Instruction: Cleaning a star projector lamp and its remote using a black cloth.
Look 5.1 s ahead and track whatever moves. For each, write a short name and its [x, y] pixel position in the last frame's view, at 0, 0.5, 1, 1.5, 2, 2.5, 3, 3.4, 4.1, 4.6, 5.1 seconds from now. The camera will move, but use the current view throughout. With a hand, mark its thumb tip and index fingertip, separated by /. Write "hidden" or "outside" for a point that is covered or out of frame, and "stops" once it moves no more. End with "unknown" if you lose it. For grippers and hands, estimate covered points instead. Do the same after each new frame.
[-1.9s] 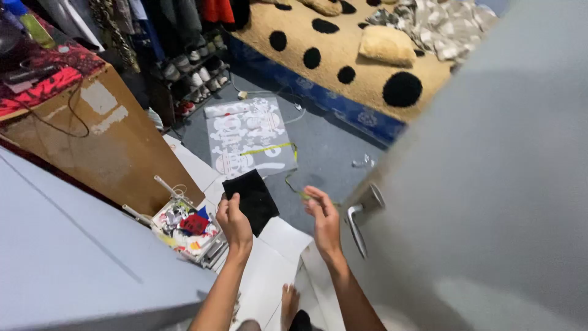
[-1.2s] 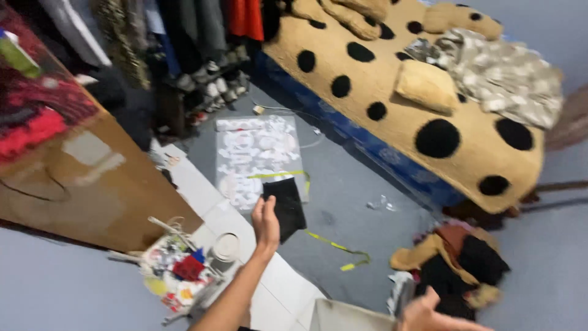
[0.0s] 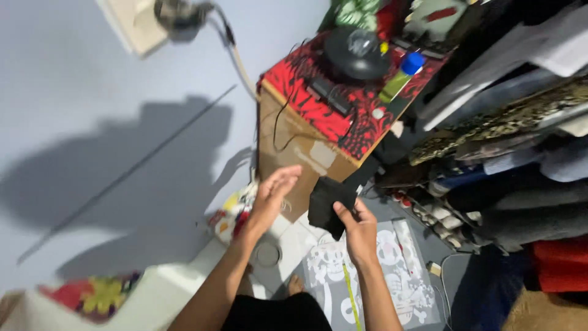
black cloth: [331, 206] [310, 203] [294, 190] [323, 174] [372, 117] [378, 99] [377, 94] [380, 92] [413, 87] [434, 61] [431, 68]
black remote control: [331, 96] [331, 96] [331, 96] [331, 96] [331, 96] [351, 49] [313, 56] [341, 18] [422, 2] [437, 12] [452, 0]
grey door with metal handle: [60, 314] [60, 314] [49, 300] [58, 264] hidden hidden hidden hidden hidden hidden hidden
left hand: [291, 180]/[299, 170] [180, 218]/[179, 203] outside [104, 235]/[95, 224] [309, 86]/[320, 60] [300, 92]/[320, 62] [272, 104]/[286, 76] [297, 89]/[297, 60] [347, 61]/[372, 58] [366, 67]/[385, 71] [377, 64]/[393, 63]
right hand: [337, 203]/[335, 196] [317, 198]/[314, 189] [301, 186]/[299, 180] [333, 169]/[332, 160] [383, 109]/[383, 99] [386, 93]/[384, 85] [384, 90]/[381, 81] [390, 86]/[388, 76] [432, 78]/[425, 72] [443, 56]/[452, 54] [427, 55]/[423, 52]

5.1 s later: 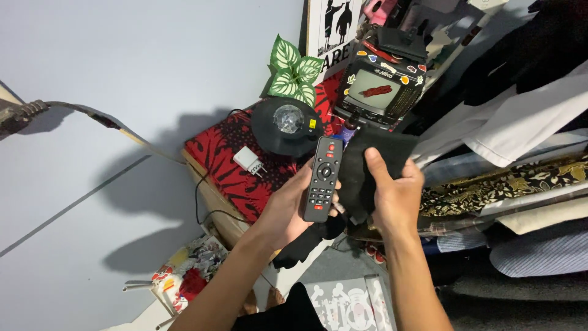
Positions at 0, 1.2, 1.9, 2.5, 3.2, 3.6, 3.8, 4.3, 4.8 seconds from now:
black cloth: [375, 167] [354, 170] [344, 184] [344, 185] [340, 198] [341, 190] [334, 173] [320, 161] [335, 155]
black remote control: [322, 179] [317, 190] [315, 185] [314, 196] [312, 203] [309, 191] [304, 179] [291, 166] [305, 153]
left hand: [305, 167]/[332, 158] [302, 177]/[325, 182] [301, 173]/[324, 165] [299, 183]/[322, 181] [295, 189]/[319, 192] [295, 176]/[319, 174] [289, 162]/[315, 166] [277, 148]/[299, 157] [292, 136]/[315, 149]
right hand: [370, 154]/[368, 148] [360, 172]/[347, 148] [343, 191]/[336, 168] [350, 190]/[342, 163] [342, 204]/[335, 180] [344, 195]/[332, 169] [338, 181]/[326, 152] [324, 167]/[314, 140] [342, 162]/[329, 134]

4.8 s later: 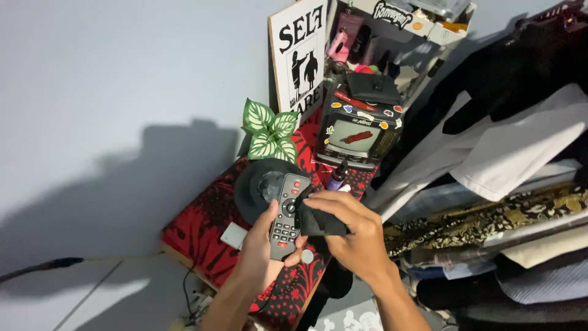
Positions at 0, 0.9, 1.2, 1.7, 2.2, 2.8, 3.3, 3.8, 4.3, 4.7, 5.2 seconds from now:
black cloth: [321, 221] [333, 213] [338, 232] [343, 213] [330, 238] [330, 233] [337, 211] [339, 208] [322, 234] [311, 260] [321, 255]
black remote control: [288, 216] [303, 218] [309, 220] [310, 215] [305, 215] [306, 217] [312, 220] [308, 225] [299, 224] [274, 210] [277, 210]
left hand: [271, 202]/[299, 212] [291, 204]/[307, 191] [317, 219]/[307, 186] [323, 223]/[311, 185] [299, 203]/[307, 180] [305, 206]/[310, 180] [322, 223]/[322, 192] [313, 218]/[317, 192] [294, 215]/[292, 193] [255, 192]/[264, 183] [247, 201]/[274, 188]
right hand: [329, 225]/[311, 201] [339, 218]/[320, 194] [333, 222]/[325, 201] [351, 217]/[333, 189] [343, 240]/[318, 217] [344, 234]/[320, 209] [343, 213]/[330, 193] [346, 210]/[332, 188] [329, 231]/[311, 216] [312, 254]/[296, 242] [313, 247]/[313, 238]

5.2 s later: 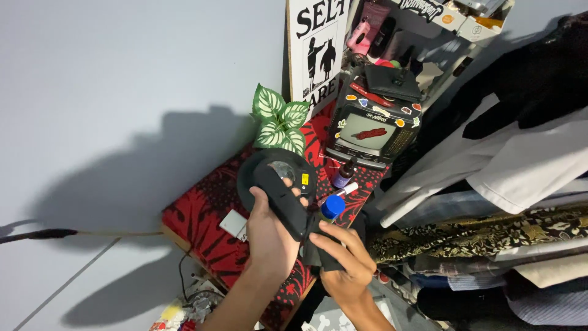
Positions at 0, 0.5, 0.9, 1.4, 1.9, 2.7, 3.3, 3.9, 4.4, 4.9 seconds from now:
black cloth: [323, 251] [325, 247] [323, 236] [323, 236] [316, 248] [320, 231] [312, 243] [319, 251] [329, 211] [326, 233]
black remote control: [282, 200] [291, 198] [293, 199] [298, 204] [288, 198] [297, 200] [284, 195] [290, 201] [308, 216] [301, 212]
left hand: [251, 189]/[280, 178] [266, 183]/[295, 178] [271, 182]/[291, 173] [278, 189]/[298, 176] [269, 184]/[287, 172] [278, 186]/[300, 176] [262, 177]/[287, 170] [266, 179]/[295, 181] [291, 192]/[314, 194] [287, 187]/[305, 197]
right hand: [316, 242]/[316, 232] [332, 242]/[317, 227] [336, 238]/[316, 214] [340, 246]/[314, 214] [325, 246]/[307, 225] [334, 241]/[314, 207] [324, 244]/[306, 222] [327, 247]/[313, 225] [341, 218]/[323, 188] [335, 232]/[317, 208]

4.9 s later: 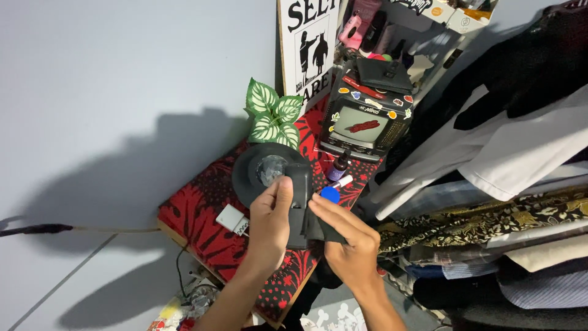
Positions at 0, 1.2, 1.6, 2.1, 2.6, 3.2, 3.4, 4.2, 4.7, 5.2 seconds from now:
black cloth: [322, 226] [327, 213] [327, 216] [327, 215] [329, 216] [319, 222] [315, 229] [312, 228] [306, 238] [311, 223]
black remote control: [298, 206] [303, 211] [302, 216] [302, 209] [298, 216] [294, 221] [292, 212] [296, 215] [295, 205] [292, 206]
left hand: [284, 182]/[302, 191] [316, 209]/[311, 198] [319, 215]/[313, 203] [317, 215]/[315, 189] [314, 226]/[309, 188] [303, 209]/[302, 186] [296, 196]/[291, 176] [288, 189]/[298, 171] [285, 187]/[292, 168] [291, 191]/[292, 169]
right hand: [332, 225]/[314, 201] [334, 212]/[316, 191] [336, 220]/[317, 194] [329, 218]/[322, 192] [334, 219]/[321, 194] [325, 226]/[311, 199] [321, 226]/[307, 201] [318, 234]/[297, 216] [320, 238]/[299, 220] [311, 223]/[305, 207]

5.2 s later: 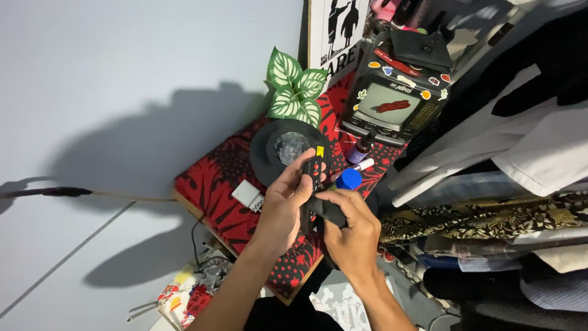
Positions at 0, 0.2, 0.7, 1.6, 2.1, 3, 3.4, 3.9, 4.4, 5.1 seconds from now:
black cloth: [329, 211] [332, 209] [328, 212] [353, 205] [355, 198] [335, 214] [352, 212] [339, 218] [339, 206] [340, 226]
black remote control: [311, 191] [311, 190] [309, 189] [313, 199] [299, 192] [284, 177] [298, 193] [299, 191] [294, 207] [281, 196]
left hand: [310, 175]/[313, 153] [312, 174]/[315, 150] [307, 169]/[311, 149] [303, 172]/[317, 156] [315, 183]/[324, 167] [302, 174]/[307, 165] [330, 199]/[325, 178] [322, 186]/[326, 183] [321, 218]/[320, 205] [316, 212]/[301, 202]
right hand: [329, 210]/[324, 193] [332, 206]/[327, 190] [327, 208]/[323, 192] [352, 188]/[356, 176] [347, 204]/[353, 175] [357, 205]/[348, 205] [370, 194]/[362, 205] [341, 214]/[336, 212] [338, 205]/[332, 198] [364, 200]/[333, 195]

